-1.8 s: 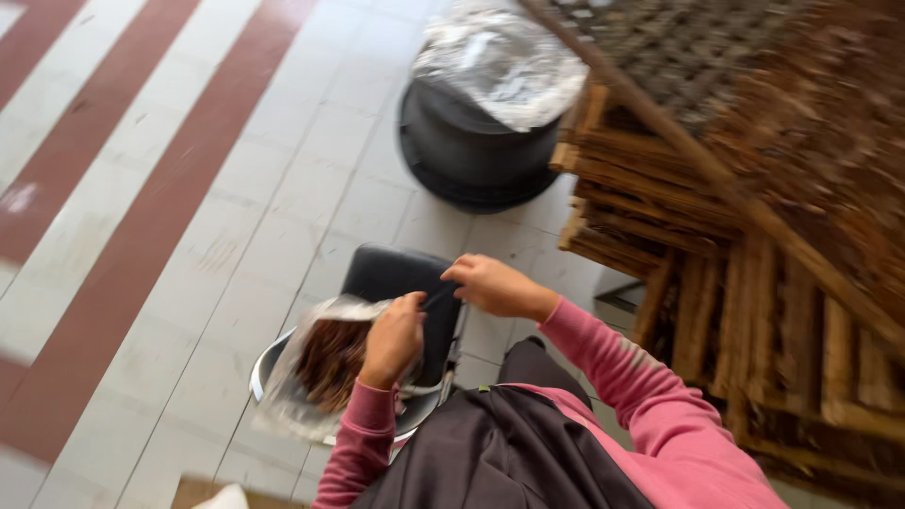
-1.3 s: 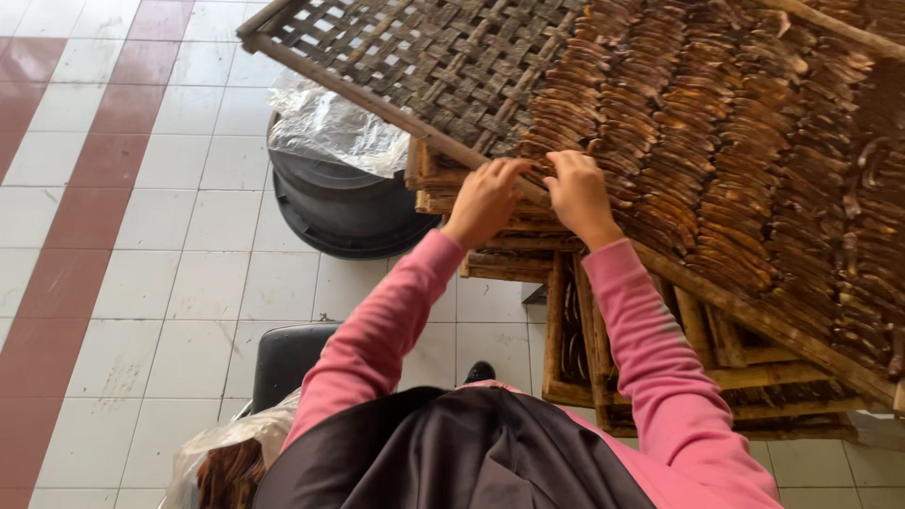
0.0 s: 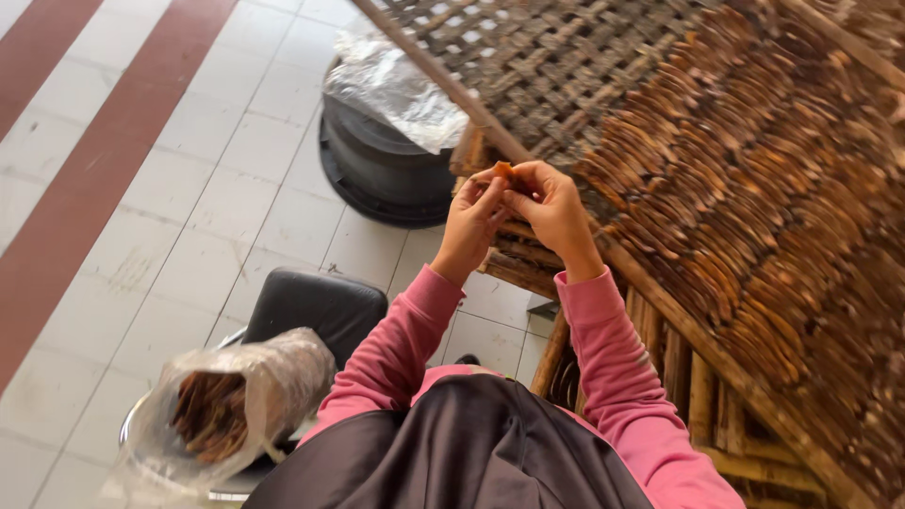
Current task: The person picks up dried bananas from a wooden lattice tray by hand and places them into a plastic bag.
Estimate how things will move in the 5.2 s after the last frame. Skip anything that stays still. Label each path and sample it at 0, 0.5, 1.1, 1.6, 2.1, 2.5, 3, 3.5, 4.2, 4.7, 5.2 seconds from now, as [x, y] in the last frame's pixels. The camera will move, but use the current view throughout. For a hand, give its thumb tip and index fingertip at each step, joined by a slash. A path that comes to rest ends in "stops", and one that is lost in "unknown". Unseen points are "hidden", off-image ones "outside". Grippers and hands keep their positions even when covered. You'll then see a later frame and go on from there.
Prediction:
small bunch of dried banana slices: [505, 175] [232, 385] [206, 451] [213, 393] [201, 425] [190, 422] [216, 417] hidden hidden hidden hidden
small bunch of dried banana strips: hidden hidden hidden hidden hidden hidden hidden hidden hidden [607, 160] [589, 146]
left hand: [496, 179]/[502, 168] [242, 400]/[235, 392] [186, 468]/[181, 466] [215, 388]/[213, 387] [194, 430]/[178, 430] [168, 423]/[173, 418] [192, 416]/[190, 413] [187, 414]/[183, 411] [508, 240]/[510, 215] [592, 172]/[611, 138] [568, 149]/[563, 118]
right hand: [505, 191]/[505, 174] [247, 356]/[232, 346] [199, 427]/[192, 423] [206, 375]/[201, 389] [205, 420]/[193, 418] [190, 424]/[193, 416] [211, 421]/[201, 414] [198, 435]/[194, 426] [559, 203]/[559, 192] [602, 185]/[623, 155] [579, 161]/[596, 149]

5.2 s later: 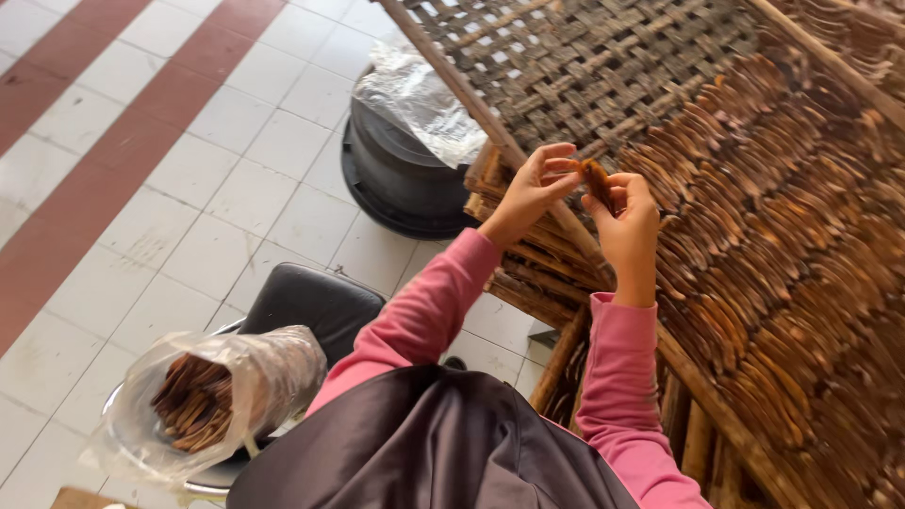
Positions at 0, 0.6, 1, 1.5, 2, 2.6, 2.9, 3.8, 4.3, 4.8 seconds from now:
clear plastic bag of dried bananas: [209, 397] [209, 397] [209, 397] [209, 397] [209, 397] [209, 397] [209, 397] [207, 382] [171, 403] [213, 383]
small bunch of dried banana strips: [595, 181] [281, 299] [104, 468] [97, 478] [123, 442] [78, 447] [184, 377] hidden hidden hidden
left hand: [574, 182]/[573, 151] [291, 301]/[294, 291] [84, 474]/[58, 474] [103, 469]/[100, 463] [127, 438]/[128, 430] [82, 448]/[73, 429] [173, 399]/[166, 391] [189, 416]/[189, 411] [228, 362]/[183, 349] [204, 374]/[179, 366]
right hand: [583, 195]/[602, 185] [301, 289]/[295, 278] [169, 422]/[157, 412] [193, 410]/[190, 406] [162, 386]/[159, 396] [204, 416]/[199, 409] [196, 348]/[188, 367] [209, 406]/[201, 406] [120, 373]/[101, 365] [195, 379]/[181, 365]

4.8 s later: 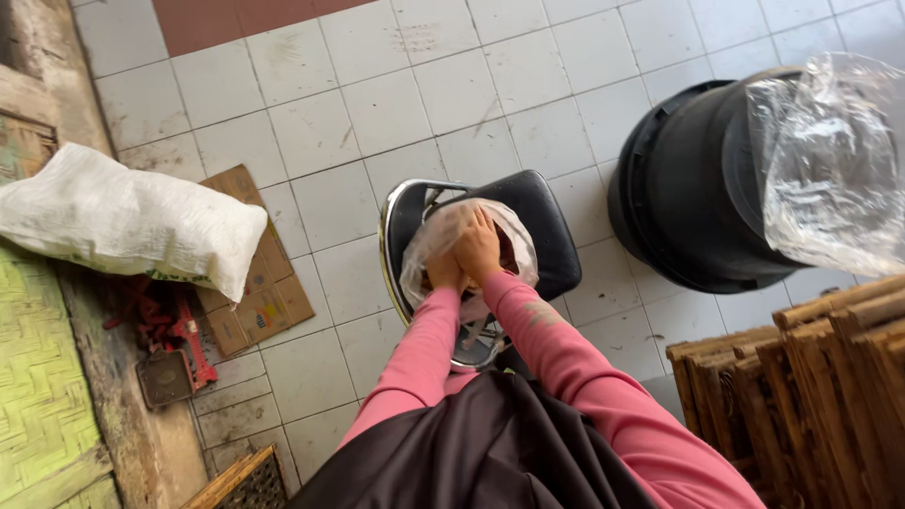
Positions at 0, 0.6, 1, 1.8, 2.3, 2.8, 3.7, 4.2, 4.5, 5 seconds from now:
left hand: [467, 240]/[456, 216] [466, 262]/[467, 254] [462, 263]/[461, 251] [455, 298]/[447, 273] [471, 303]/[482, 277] [486, 273]/[478, 266] [459, 319]/[451, 292] [467, 341]/[456, 313] [476, 305]/[464, 291] [460, 253]/[452, 226]
right hand: [459, 238]/[459, 218] [471, 284]/[460, 272] [481, 278]/[471, 265] [475, 254]/[463, 242] [480, 248]/[480, 244] [486, 253]/[484, 246] [452, 263]/[477, 232] [459, 283]/[476, 278] [465, 290]/[471, 283] [475, 277]/[478, 271]

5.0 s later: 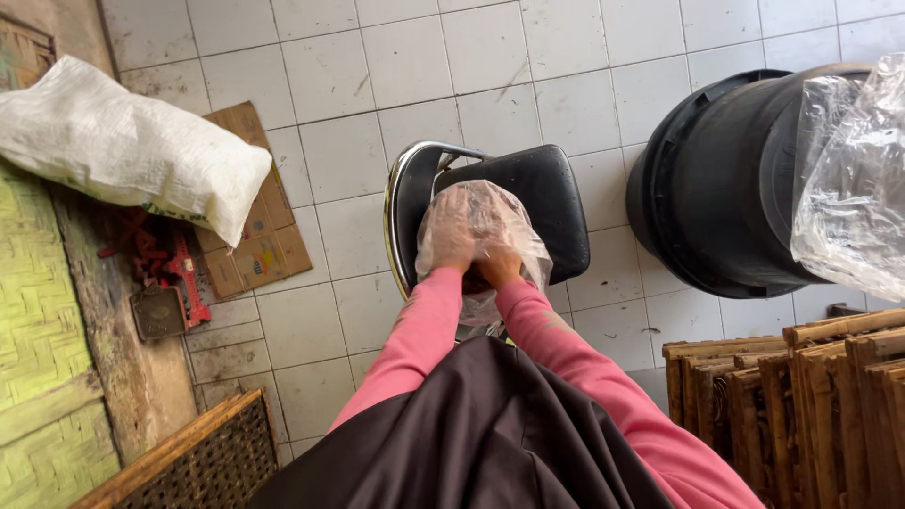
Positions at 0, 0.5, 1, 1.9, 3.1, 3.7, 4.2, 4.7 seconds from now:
clear plastic bag of dried bananas: [481, 243] [479, 230] [479, 236] [493, 260] [735, 408] [735, 408] hidden hidden
left hand: [465, 223]/[460, 193] [465, 222]/[459, 192] [463, 212]/[461, 184] [521, 204]/[508, 187] outside outside outside outside
right hand: [478, 250]/[482, 244] [454, 248]/[459, 230] [474, 238]/[468, 218] [506, 338]/[500, 307] outside outside outside outside

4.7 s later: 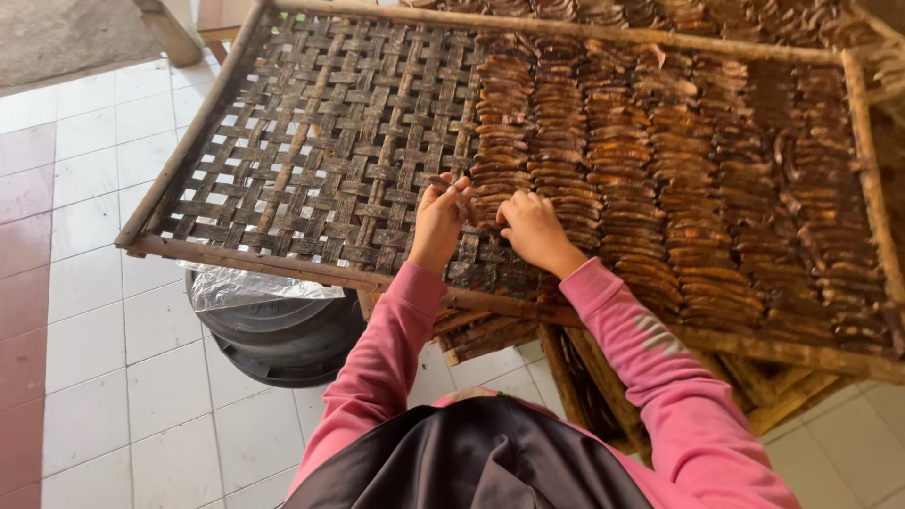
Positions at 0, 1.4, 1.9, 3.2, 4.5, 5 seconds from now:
stack of dried banana slices: [452, 194] [465, 218] [460, 223] [469, 218] [462, 221] [461, 223]
left hand: [451, 187]/[449, 172] [454, 214]/[455, 194] [432, 214]/[440, 196] [419, 207]/[463, 191] [393, 219]/[455, 188] [396, 217]/[453, 186]
right hand: [502, 234]/[504, 221] [511, 217]/[507, 211] [501, 235]/[503, 228] [498, 197]/[496, 191] [508, 204]/[503, 190] [503, 212]/[502, 206]

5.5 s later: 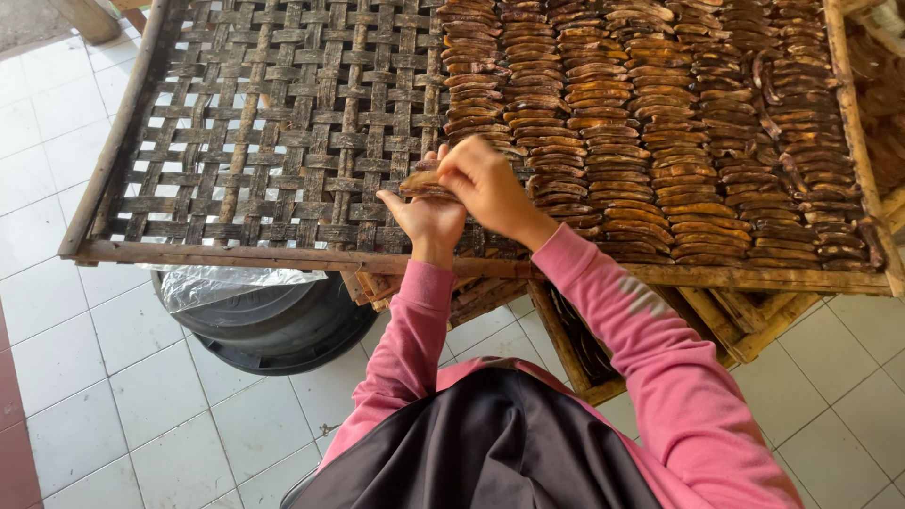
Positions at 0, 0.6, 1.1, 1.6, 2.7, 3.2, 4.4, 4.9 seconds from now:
left hand: [377, 195]/[431, 152] [377, 190]/[433, 144] [365, 193]/[419, 143] [362, 189]/[415, 143] [360, 200]/[408, 148] stops
right hand: [441, 177]/[445, 175] [433, 202]/[438, 196] [499, 143]/[482, 134] [486, 154]/[481, 143] [481, 127]/[471, 119] [487, 145]/[481, 141] [474, 120]/[465, 116] [481, 127]/[475, 129]

